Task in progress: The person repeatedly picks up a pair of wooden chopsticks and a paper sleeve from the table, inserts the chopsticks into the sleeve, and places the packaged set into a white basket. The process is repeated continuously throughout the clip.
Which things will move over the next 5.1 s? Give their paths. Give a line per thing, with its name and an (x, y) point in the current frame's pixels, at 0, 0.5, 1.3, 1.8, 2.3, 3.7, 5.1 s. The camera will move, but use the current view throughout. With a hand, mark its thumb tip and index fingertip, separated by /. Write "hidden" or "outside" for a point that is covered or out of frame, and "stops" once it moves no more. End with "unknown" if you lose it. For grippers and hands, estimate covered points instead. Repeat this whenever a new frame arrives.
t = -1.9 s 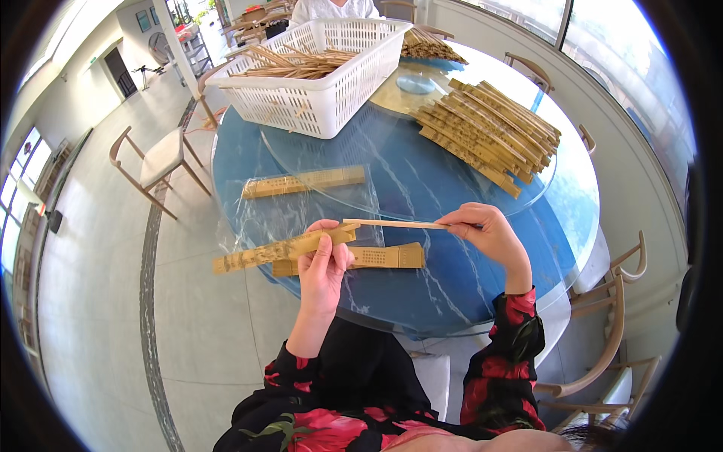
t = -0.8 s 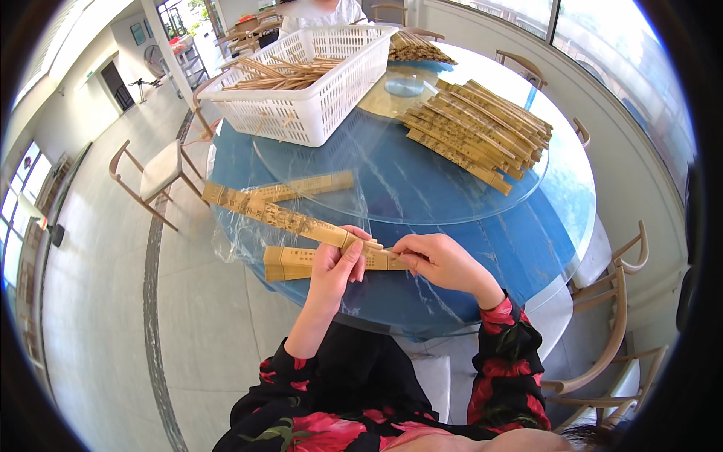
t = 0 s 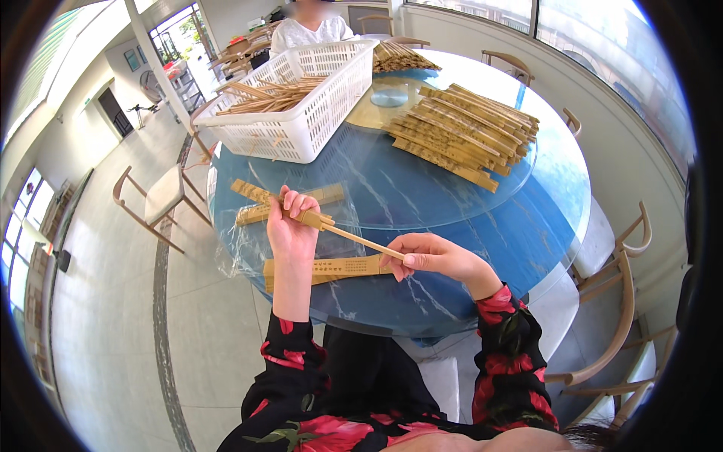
printed brown paper sleeve: (280, 205) (348, 216) (335, 211) (337, 215) (311, 219) hidden hidden
left hand: (270, 194)/(280, 189) (338, 210)/(356, 210) (333, 211)/(352, 208) (333, 214)/(351, 212) (327, 224)/(340, 204) (382, 249)/(389, 246) (294, 99)/(286, 102)
right hand: (399, 258)/(382, 266) (380, 280)/(389, 269) (384, 273)/(384, 265) (381, 279)/(383, 264) (377, 252)/(372, 249) (449, 188)/(443, 179) (423, 205)/(417, 202)

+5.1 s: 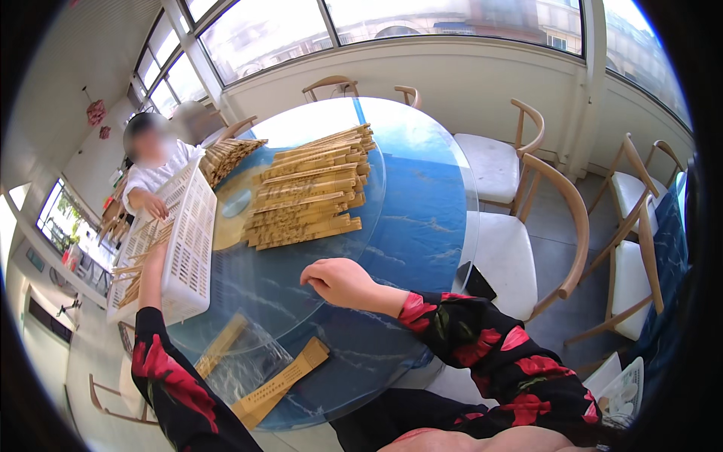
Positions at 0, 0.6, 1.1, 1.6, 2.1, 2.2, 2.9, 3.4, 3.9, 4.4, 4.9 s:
wooden chopstick: hidden hidden hidden hidden hidden hidden hidden (168, 327) (247, 332) (259, 342) (256, 379)
wooden chopstick: hidden hidden hidden hidden hidden hidden hidden (203, 312) (279, 316) (306, 292) (307, 294)
wooden chopstick: hidden hidden hidden hidden hidden hidden hidden (196, 327) (271, 331) (293, 321) (294, 322)
left hand: (167, 252)/(164, 258) (168, 250)/(164, 254) (170, 245)/(165, 249) (170, 250)/(166, 255) (172, 253)/(180, 257) (173, 250)/(174, 255) (137, 260)/(136, 263) (171, 370)/(177, 375) (243, 370)/(247, 373) (240, 369)/(243, 371) (233, 374)/(232, 369)
right hand: (312, 282)/(306, 282) (313, 287)/(307, 288) (312, 290)/(307, 292) (311, 292)/(306, 294) (315, 290)/(311, 293) (316, 289)/(312, 292) (315, 286)/(310, 289) (307, 282)/(300, 282) (296, 306)/(283, 305) (317, 252)/(313, 266) (318, 250)/(316, 264)

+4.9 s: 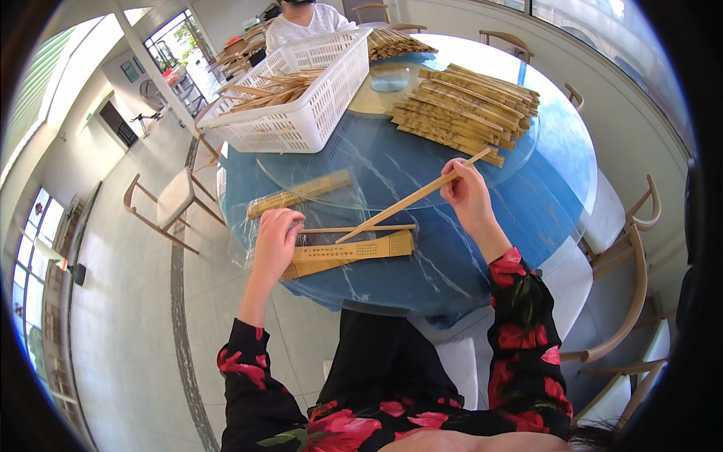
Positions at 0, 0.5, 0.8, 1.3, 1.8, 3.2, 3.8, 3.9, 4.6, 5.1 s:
printed brown paper sleeve: (347, 251) (347, 251) (347, 251) (347, 251) (353, 249) (330, 196) (343, 191) (337, 191) (342, 205) (334, 216)
wooden chopstick: (423, 191) (420, 189) (398, 211) (356, 218) (370, 222) (387, 140) (396, 145) (395, 145) (381, 162) (379, 166)
wooden chopstick: (401, 206) (401, 201) (386, 214) (371, 224) (372, 224) (392, 222) stops
left hand: (300, 224)/(302, 220) (361, 227)/(358, 211) (339, 225)/(346, 216) (343, 243)/(340, 231) (356, 259)/(357, 243) (349, 193)/(344, 182) (397, 222)/(398, 199) (400, 213)/(406, 185) (397, 219)/(405, 193) (393, 222)/(400, 198)
right hand: (457, 161)/(447, 171) (445, 167)/(434, 176) (434, 173)/(432, 166) (403, 224)/(402, 221) (405, 224)/(407, 220) (404, 186)/(399, 192) (410, 192)/(409, 197) (410, 193)/(408, 199) (408, 206)/(407, 213) (404, 209)/(409, 216)

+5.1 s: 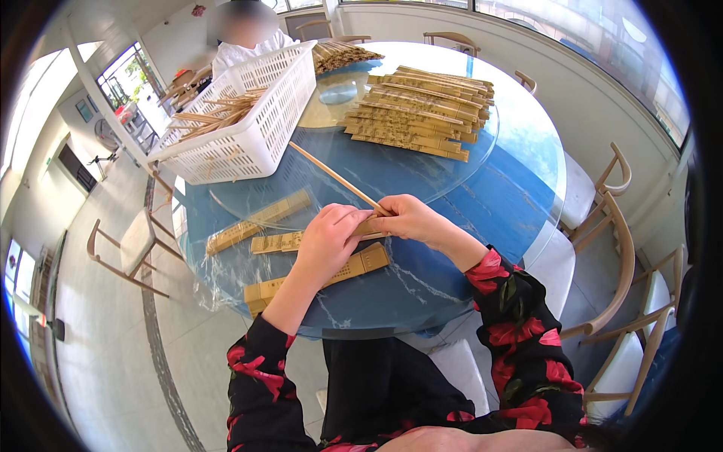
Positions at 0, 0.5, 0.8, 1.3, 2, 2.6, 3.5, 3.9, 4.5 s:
printed brown paper sleeve: (298, 241) (295, 243) (293, 246) (268, 249) (271, 244) (269, 208) (279, 209) (267, 211) (270, 228)
wooden chopstick: (339, 180) (341, 186) (338, 188) (378, 193) (373, 205) (369, 214) (360, 222) (362, 216) (362, 206)
left hand: (363, 237)/(367, 211) (362, 235)/(365, 214) (355, 229)/(359, 213) (327, 211)/(324, 197) (331, 212)/(329, 203) (320, 206)/(319, 208) (330, 216)/(329, 215) (327, 224)/(324, 201) (323, 219)/(327, 198)
right hand: (372, 221)/(378, 228) (365, 223)/(384, 228) (363, 220)/(374, 225) (427, 189)/(413, 188) unknown

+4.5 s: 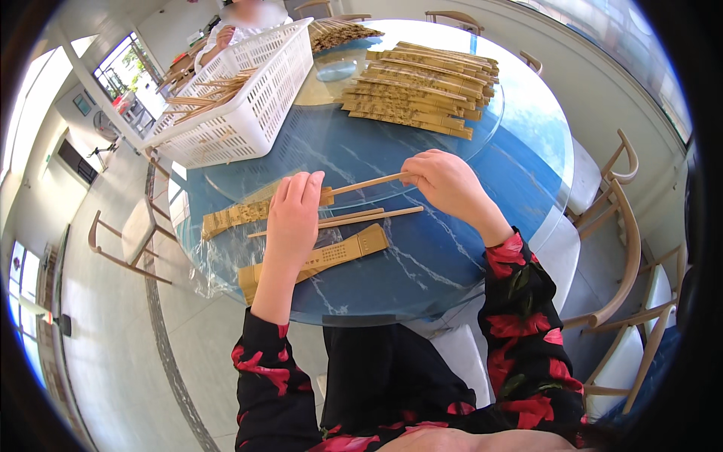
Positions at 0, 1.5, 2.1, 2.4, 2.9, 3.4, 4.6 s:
printed brown paper sleeve: (264, 210) (256, 219) (254, 225) (253, 225) (255, 228) (253, 234) (275, 222)
wooden chopstick: (359, 185) (337, 171) (337, 170) (337, 168) (339, 166) (338, 166) hidden
wooden chopstick: (361, 218) (363, 211) (375, 166) (378, 164) (383, 167) (377, 172) (286, 208)
left hand: (319, 199)/(323, 178) (315, 195)/(301, 186) (318, 195)/(301, 193) (318, 194)/(301, 189) (316, 196)/(302, 185) (315, 196)/(305, 185) (326, 223)/(329, 224)
right hand: (403, 177)/(404, 179) (413, 188)/(405, 183) (436, 150)/(435, 145) (436, 150)/(437, 145) (440, 155)/(441, 153) (436, 157)/(439, 154) (357, 214)/(362, 215)

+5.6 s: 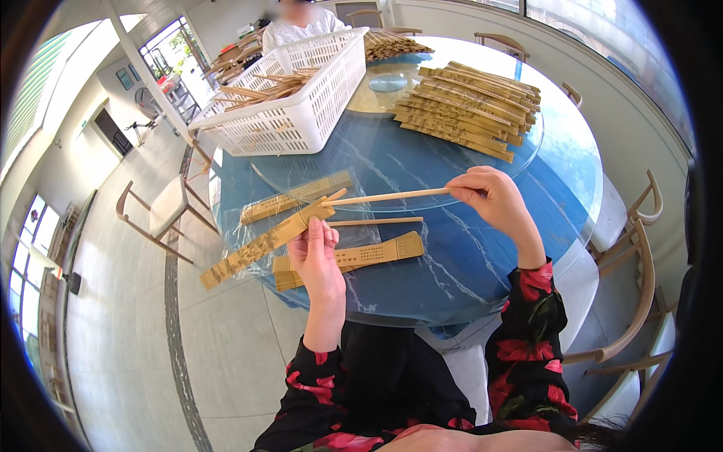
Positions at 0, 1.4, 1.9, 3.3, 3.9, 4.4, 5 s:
printed brown paper sleeve: (269, 242) (305, 220) (298, 200) (313, 204) (455, 116) hidden hidden
wooden chopstick: (336, 195) (395, 223) (360, 237) hidden hidden hidden hidden
wooden chopstick: (389, 197) (397, 228) (360, 243) hidden hidden hidden hidden
left hand: (310, 221)/(311, 220) (365, 231)/(365, 232) (273, 190)/(289, 169) (325, 208)/(332, 192) (366, 245)/(368, 241) (382, 245)/(382, 240) (288, 82)/(286, 81)
right hand: (453, 192)/(450, 189) (392, 231)/(385, 212) (371, 241)/(348, 219) (371, 225)/(362, 223) (495, 132)/(493, 124) (454, 151)/(449, 141) (401, 195)/(394, 192)

